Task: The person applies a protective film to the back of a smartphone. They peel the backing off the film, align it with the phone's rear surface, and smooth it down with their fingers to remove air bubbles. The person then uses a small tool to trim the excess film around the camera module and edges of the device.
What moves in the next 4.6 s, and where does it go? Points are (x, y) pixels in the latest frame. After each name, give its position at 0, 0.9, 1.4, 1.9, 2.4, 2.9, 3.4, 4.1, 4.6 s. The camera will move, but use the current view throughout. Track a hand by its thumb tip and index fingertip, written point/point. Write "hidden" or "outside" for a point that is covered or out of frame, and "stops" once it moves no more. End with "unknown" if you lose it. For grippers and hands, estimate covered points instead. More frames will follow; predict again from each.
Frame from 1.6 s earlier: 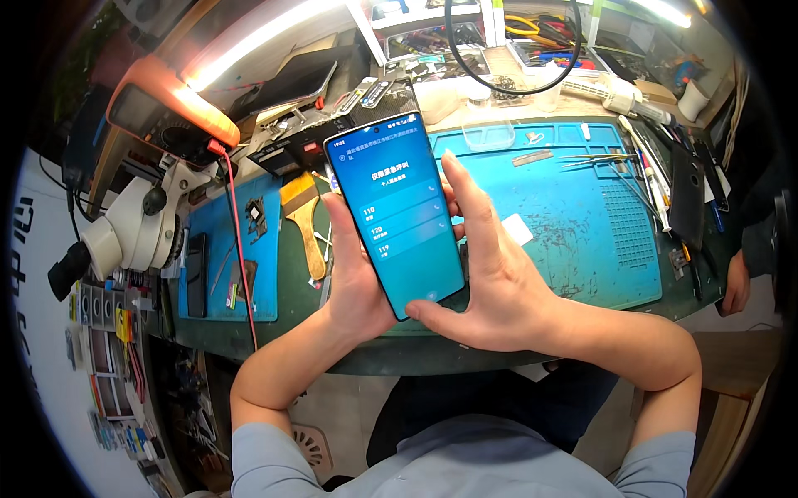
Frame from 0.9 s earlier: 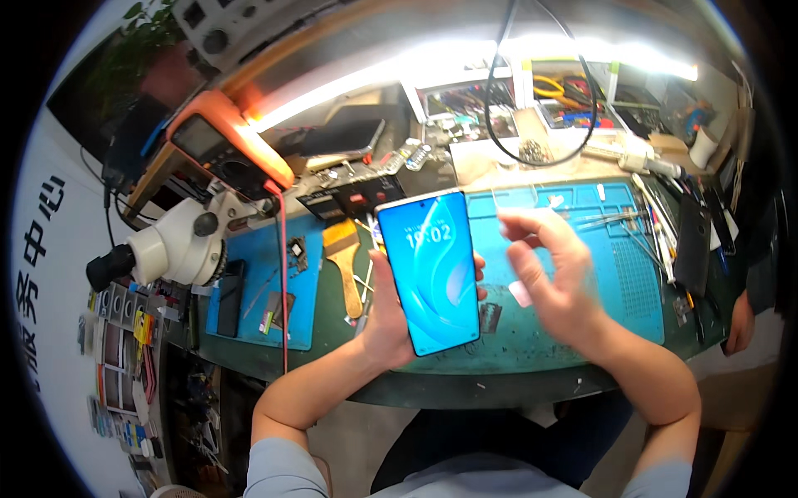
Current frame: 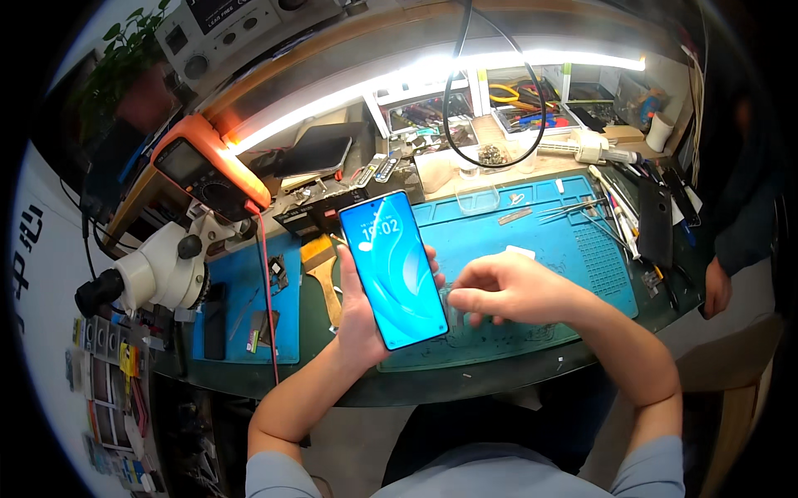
blue smartphone: (393, 270) (428, 290) (417, 295) (424, 298) stops
metal razor blade: (455, 316) (458, 274) (459, 247) (475, 260) (475, 266) (479, 267) (478, 271) (484, 275) (462, 282)
left hand: (331, 247)/(420, 242) (421, 298)/(443, 288) (415, 269)/(400, 228) (437, 284)/(403, 223) (435, 284)/(396, 222) (441, 285)/(402, 219) (439, 282)/(400, 221) (440, 281)/(403, 222) (423, 265)/(404, 228)
right hand: (454, 301)/(466, 308) (449, 273)/(429, 277) (462, 245)/(454, 249) (462, 254)/(459, 262) (460, 262)/(460, 271) (463, 264)/(463, 263) (461, 269)/(462, 273) (464, 272)/(463, 275) (529, 247)/(537, 232)

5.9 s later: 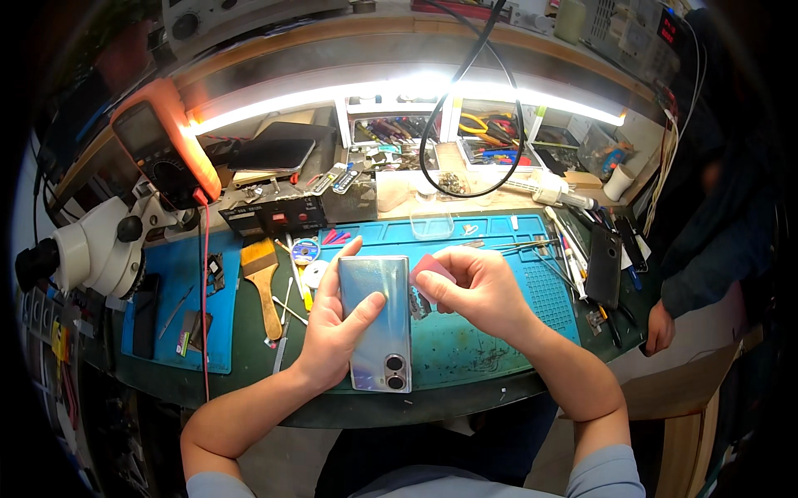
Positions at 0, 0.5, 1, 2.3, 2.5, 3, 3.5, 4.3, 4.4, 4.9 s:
blue smartphone: (377, 324) (379, 326) (383, 325) (405, 292) (390, 285) (406, 289) (406, 287) (415, 296) (417, 300) (407, 288)
pink plastic pry card: (431, 273) (430, 271) (427, 262) (459, 281) (441, 258) (461, 286) (451, 291) (452, 303) (451, 308) (445, 285)
left hand: (381, 298)/(361, 245) (388, 304)/(361, 246) (394, 310)/(367, 247) (438, 319)/(396, 234) (428, 299)/(373, 221) (427, 312)/(395, 227) (416, 309)/(391, 238) (417, 321)/(413, 253) (416, 326)/(415, 259) (416, 309)/(394, 242)
right hand: (421, 278)/(419, 281) (422, 279)/(419, 287) (423, 273)/(418, 272) (450, 270)/(447, 269) (436, 306)/(428, 293) (487, 239)/(484, 247) (450, 279)/(448, 285) (445, 293)/(443, 294) (445, 300)/(443, 301) (442, 280)/(439, 282)

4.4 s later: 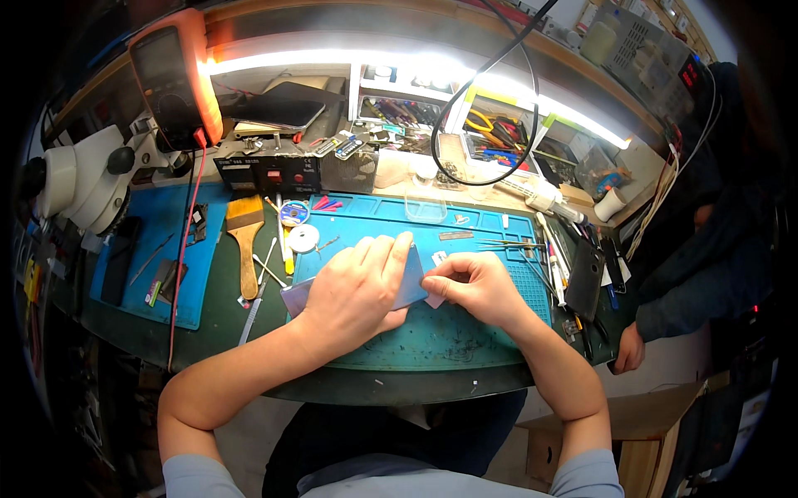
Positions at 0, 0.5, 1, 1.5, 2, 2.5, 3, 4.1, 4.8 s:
blue smartphone: (401, 279) (393, 265) (403, 276) (401, 269) (390, 280) (395, 294) (399, 296) (396, 297) (404, 295)
pink plastic pry card: (434, 293) (432, 268) (433, 272) (434, 256) (426, 263) (431, 286) (436, 292) (438, 288) (440, 294)
small clear squeeze bottle: hidden hidden hidden hidden (478, 191) (496, 220) (455, 272) (497, 188) (483, 191)
left hand: (395, 306)/(406, 237) (398, 288)/(388, 217) (403, 301)/(404, 231) (403, 292)/(400, 218) (405, 307)/(388, 242) (406, 324)/(390, 265) (404, 325)/(394, 263) (407, 325)/(398, 257) (400, 322)/(406, 254)
right hand: (428, 284)/(425, 285) (430, 263)/(426, 265) (431, 268)/(427, 267) (432, 254)/(429, 258) (470, 216)/(474, 212) (487, 232)/(494, 199) (475, 283)/(454, 256) (485, 186)/(503, 174) (430, 285)/(433, 290)

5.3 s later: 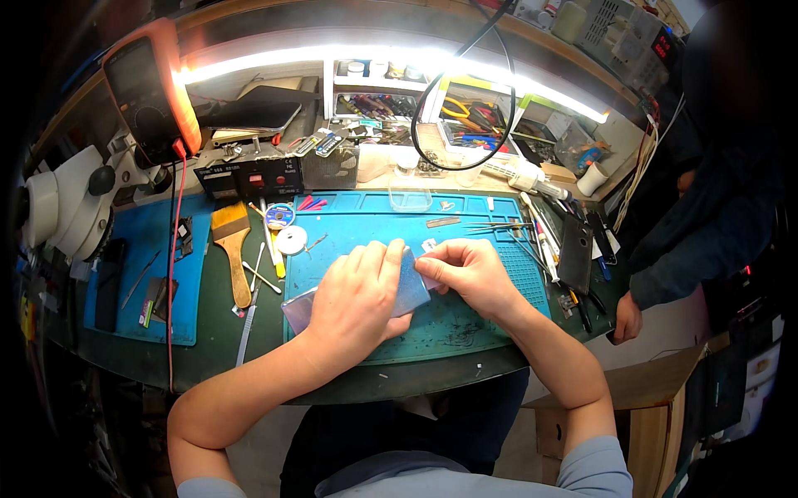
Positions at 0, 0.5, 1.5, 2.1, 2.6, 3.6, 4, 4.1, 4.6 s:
blue smartphone: (399, 286) (399, 286) (391, 287) (377, 281) (347, 257) (402, 269) stops
pink plastic pry card: (428, 274) (424, 261) (416, 252) (401, 255) (361, 241) (435, 250) (436, 244) stops
left hand: (396, 315)/(399, 245) (394, 314)/(399, 245) (389, 309)/(388, 246) (363, 305)/(380, 233) (344, 301)/(343, 228) (406, 298)/(413, 226) (404, 299)/(405, 228) stops
right hand: (420, 265)/(418, 266) (419, 264)/(418, 264) (411, 257)/(407, 256) (632, 347)/(642, 330) (683, 403)/(693, 408) (436, 245)/(431, 240) (431, 249)/(429, 253) stops

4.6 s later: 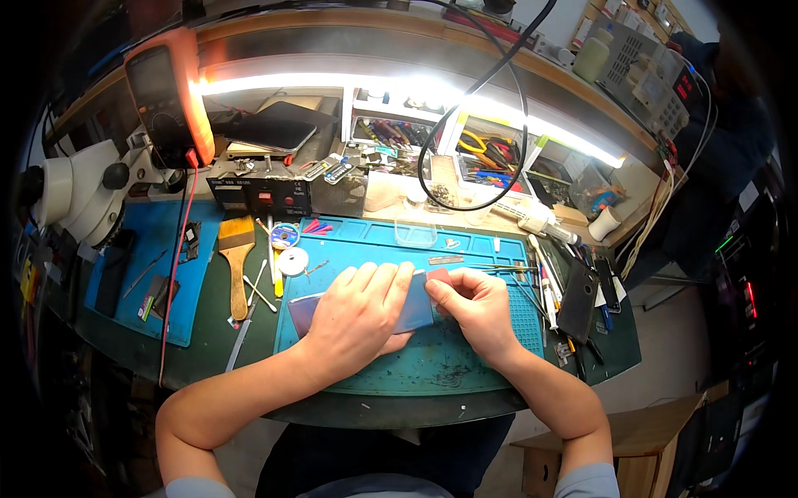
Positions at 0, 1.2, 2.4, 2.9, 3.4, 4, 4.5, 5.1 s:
blue smartphone: (404, 304) (389, 321) (390, 322) (392, 314) (393, 317) (398, 320) (401, 320) (407, 325)
pink plastic pry card: (438, 279) (420, 296) (430, 285) stops
small clear squeeze bottle: (473, 213) (460, 278) (484, 206) (472, 209) stops
left hand: (399, 334)/(408, 266) (393, 351)/(383, 297) (425, 343)/(402, 310) (396, 343)/(398, 276) (395, 346)/(396, 277) (395, 349)/(400, 280) (394, 348)/(402, 281) (405, 340)/(405, 284)
right hand: (432, 285)/(428, 286) (472, 283)/(462, 253) (475, 207)/(493, 194) (423, 288)/(422, 293) (422, 293)/(422, 302) (424, 293)/(422, 300) (423, 291)/(421, 293) (428, 291)/(427, 289)

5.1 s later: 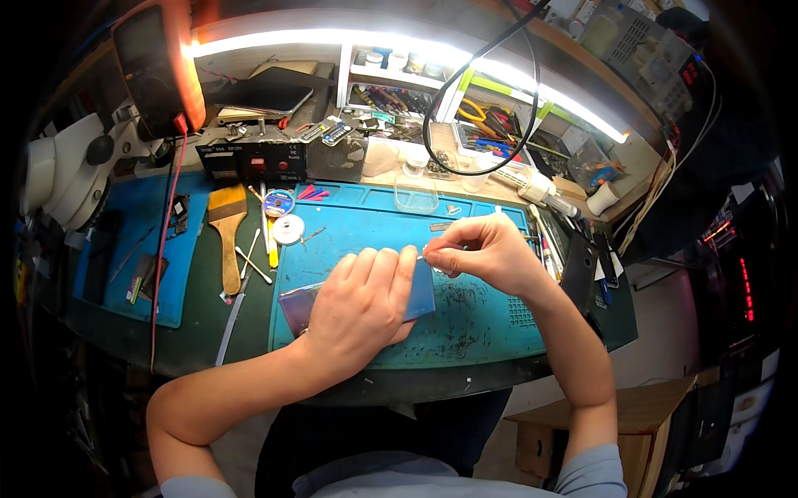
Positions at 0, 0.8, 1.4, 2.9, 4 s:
blue smartphone: (409, 294) (349, 277) (322, 214) (323, 237) (328, 234)
pink plastic pry card: (431, 251) (456, 257) (390, 286) (386, 303) (393, 279)
left hand: (407, 310)/(406, 251) (404, 296)/(449, 264) (327, 182)/(333, 148) (326, 201)/(297, 144) (319, 186)/(307, 146)
right hand: (431, 258)/(429, 256) (440, 280)/(431, 267) (381, 270)/(362, 268) (379, 290)/(372, 289) (385, 275)/(376, 280)

